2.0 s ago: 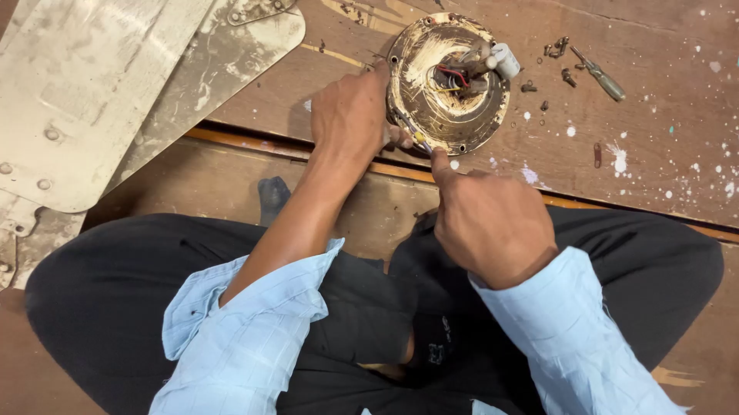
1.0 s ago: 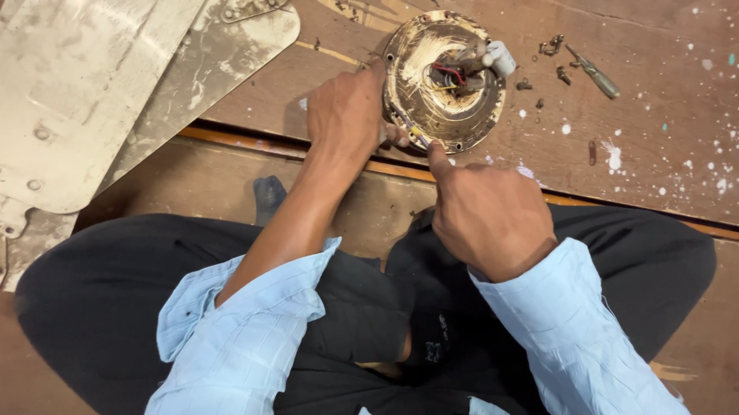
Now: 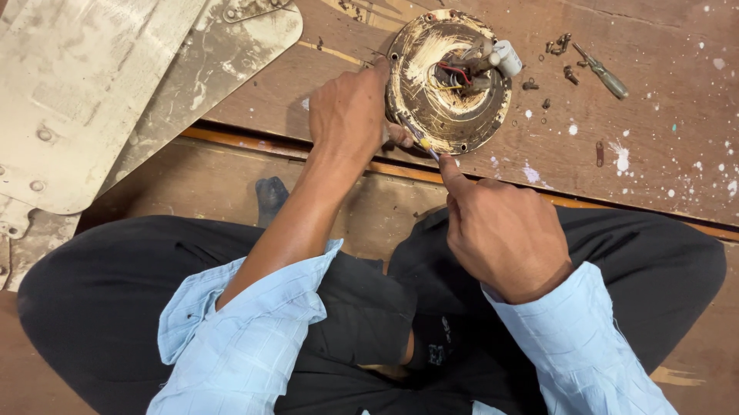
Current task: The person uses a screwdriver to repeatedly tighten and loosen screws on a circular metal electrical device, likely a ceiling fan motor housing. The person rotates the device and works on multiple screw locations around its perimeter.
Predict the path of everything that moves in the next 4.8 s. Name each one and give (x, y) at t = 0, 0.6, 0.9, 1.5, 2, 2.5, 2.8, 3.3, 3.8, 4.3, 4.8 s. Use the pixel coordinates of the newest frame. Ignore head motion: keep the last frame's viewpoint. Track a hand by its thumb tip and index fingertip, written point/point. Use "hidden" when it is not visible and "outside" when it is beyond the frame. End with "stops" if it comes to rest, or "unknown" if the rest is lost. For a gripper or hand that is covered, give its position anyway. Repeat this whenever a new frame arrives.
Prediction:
purple-handled screwdriver: (433, 152) (432, 152) (428, 150) (426, 131) (423, 135) (430, 151) (431, 152) (429, 153) (426, 146) (426, 138) (428, 152)
left hand: (379, 79)/(376, 71) (380, 76)/(376, 70) (388, 99)/(373, 68) (373, 89)/(386, 35) (372, 86)/(388, 30) (369, 99)/(385, 40) (373, 94)/(385, 36) (378, 94)/(388, 34) (381, 106)/(387, 41) (373, 98)/(389, 35) (378, 111)/(385, 40)
right hand: (455, 198)/(449, 158) (453, 195)/(446, 158) (452, 196)/(445, 158) (450, 180)/(441, 140) (451, 187)/(441, 142) (454, 197)/(444, 155) (456, 200)/(449, 157) (460, 200)/(447, 155) (458, 206)/(445, 149) (454, 196)/(443, 142) (459, 213)/(445, 154)

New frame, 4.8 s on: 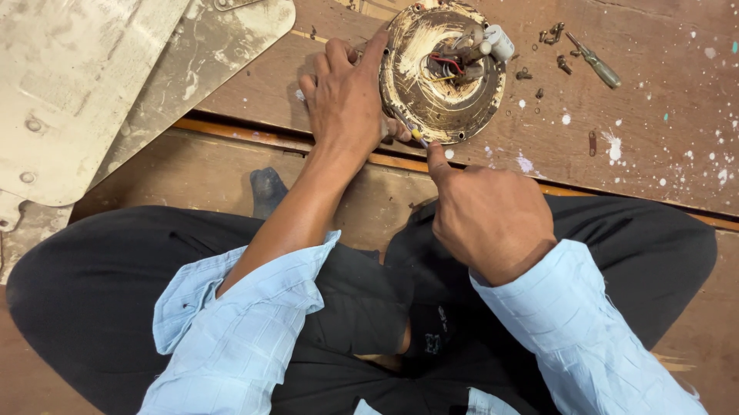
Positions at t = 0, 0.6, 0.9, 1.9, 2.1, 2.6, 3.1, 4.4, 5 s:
purple-handled screwdriver: (423, 141) (418, 134) (416, 133) (425, 137) (427, 143) (431, 145) (424, 132) (419, 132) (442, 152)
round metal ceiling fan motor housing: (442, 73) (442, 72) (442, 75) (441, 74) (442, 73) (442, 75) (443, 75) (442, 73) (459, 73)
left hand: (372, 102)/(379, 29) (384, 109)/(381, 34) (374, 97)/(381, 32) (397, 132)/(382, 33) (395, 116)/(379, 30) (367, 93)/(382, 29) (376, 87)/(381, 22) (369, 91)/(379, 26) (394, 131)/(391, 43)
right hand: (454, 202)/(439, 143) (448, 196)/(435, 138) (443, 199)/(435, 138) (455, 196)/(440, 137) (459, 207)/(446, 149) (455, 188)/(447, 149) (457, 183)/(440, 137) (452, 185)/(434, 133) (469, 206)/(454, 159)

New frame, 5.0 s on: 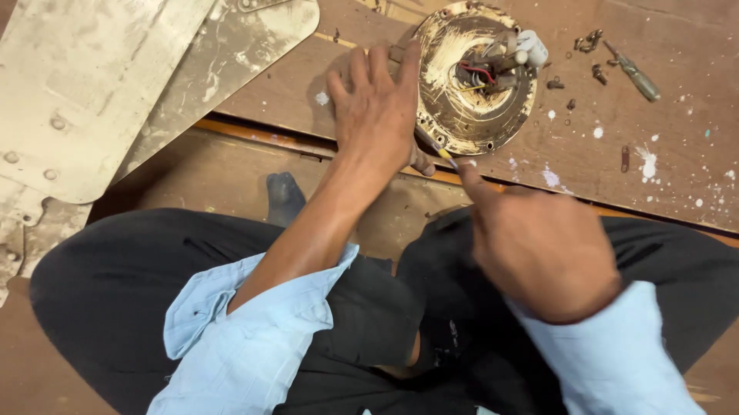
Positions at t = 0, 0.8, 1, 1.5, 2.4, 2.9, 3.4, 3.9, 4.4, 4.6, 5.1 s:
purple-handled screwdriver: (453, 163) (555, 88) (580, 102) (579, 111) (509, 128) (498, 157) (482, 160) (467, 154) (452, 148) (447, 144) (439, 115)
round metal ceiling fan motor housing: (471, 78) (465, 78) (463, 81) (463, 71) (459, 71) (460, 67) (453, 65) (456, 70) (462, 74) (463, 74) (459, 68)
left hand: (403, 137)/(402, 48) (434, 124)/(423, 70) (437, 156)/(413, 53) (407, 96)/(391, 15) (409, 124)/(397, 82) (399, 110)/(387, 89) (406, 118)/(383, 91) (410, 108)/(387, 80) (406, 102)/(393, 101) (406, 101)/(393, 102) (408, 102)/(397, 107)
right hand: (479, 219)/(465, 169) (607, 86)/(613, 72) (667, 90)/(640, 92) (678, 87)/(641, 113) (523, 122)/(521, 103) (510, 175)/(508, 149) (506, 192)/(502, 171) (495, 182)/(484, 158) (473, 184)/(468, 163) (467, 182)/(465, 155) (454, 148)/(459, 144)

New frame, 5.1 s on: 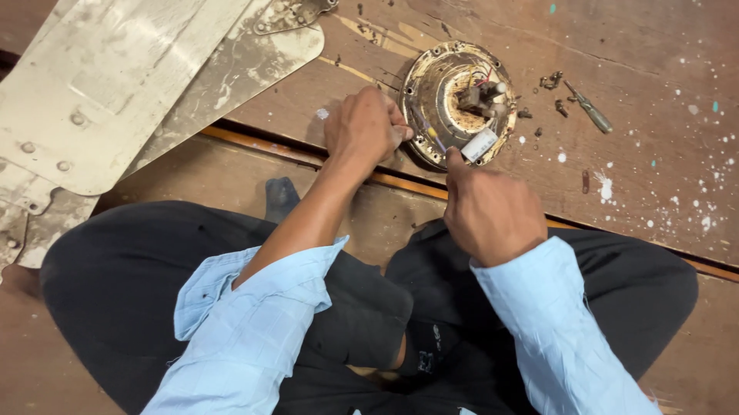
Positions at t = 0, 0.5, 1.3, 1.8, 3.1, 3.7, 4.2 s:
left hand: (410, 131)/(399, 135) (406, 133)/(397, 136) (407, 137)/(399, 136) (396, 120)/(394, 77) (402, 109)/(403, 103) (412, 138)/(393, 67) (394, 110)/(400, 75)
right hand: (453, 174)/(456, 171) (466, 195)/(457, 156) (459, 192)/(448, 155) (455, 179)/(450, 157) (455, 200)/(452, 146) (458, 200)/(450, 150) (454, 207)/(449, 160)

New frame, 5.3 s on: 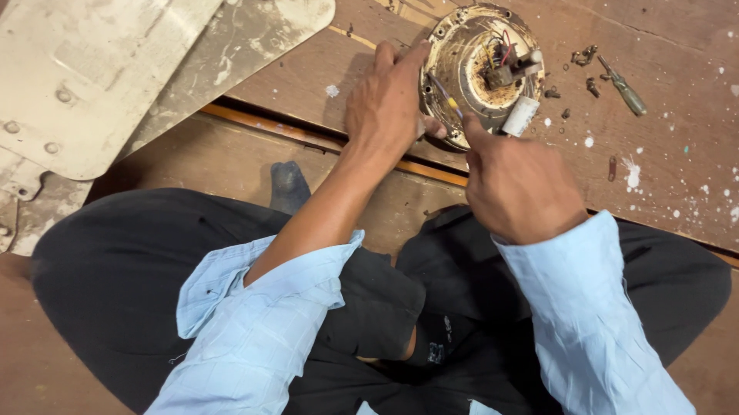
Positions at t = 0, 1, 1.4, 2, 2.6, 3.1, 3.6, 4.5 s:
purple-handled screwdriver: (460, 113) (444, 127) (553, 117) (558, 110) (565, 121) (606, 103) (579, 104) (568, 102)
round metal ceiling fan motor housing: (480, 76) (479, 70) (478, 74) (485, 80) (494, 82) (494, 82) (479, 89) (478, 93)
left hand: (419, 94)/(419, 40) (402, 78)/(415, 41) (417, 114)/(415, 47) (443, 142)/(421, 58) (493, 142)/(484, 130) (507, 128)/(499, 140) (439, 144)/(420, 141) (438, 140)/(420, 137)
right hand: (475, 158)/(470, 121) (462, 162)/(456, 134) (550, 119)/(563, 106) (625, 107)/(633, 105) (652, 103)/(647, 100) (576, 111)/(586, 101) (512, 117)/(526, 114) (498, 113)/(508, 110)

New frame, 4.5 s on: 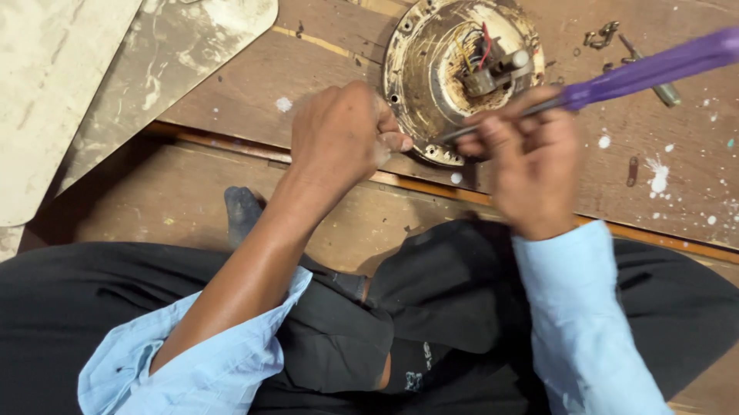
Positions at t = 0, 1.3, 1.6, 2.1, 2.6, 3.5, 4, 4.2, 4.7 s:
purple-handled screwdriver: (575, 97) (585, 93) (591, 95) (539, 105) (565, 104) (585, 108) (583, 112) (578, 113) (621, 170)
round metal ceiling fan motor housing: (463, 78) (465, 76) (467, 75) (464, 73) (468, 74) (472, 73) (477, 78) (474, 77) (486, 84)
left hand: (411, 141)/(389, 139) (411, 144)/(391, 141) (412, 144)/(395, 136) (413, 144)/(393, 137) (417, 141)/(396, 137) (421, 147)/(399, 138) (423, 149)/(399, 140) (425, 148)/(403, 136) (420, 125)/(402, 118)
right hand: (482, 110)/(494, 107) (492, 118)/(505, 114) (491, 116)/(504, 112) (477, 121)/(490, 113) (491, 119)/(508, 116) (501, 120)/(512, 118) (499, 121)/(510, 117) (495, 125)/(506, 124) (542, 171)/(560, 141)

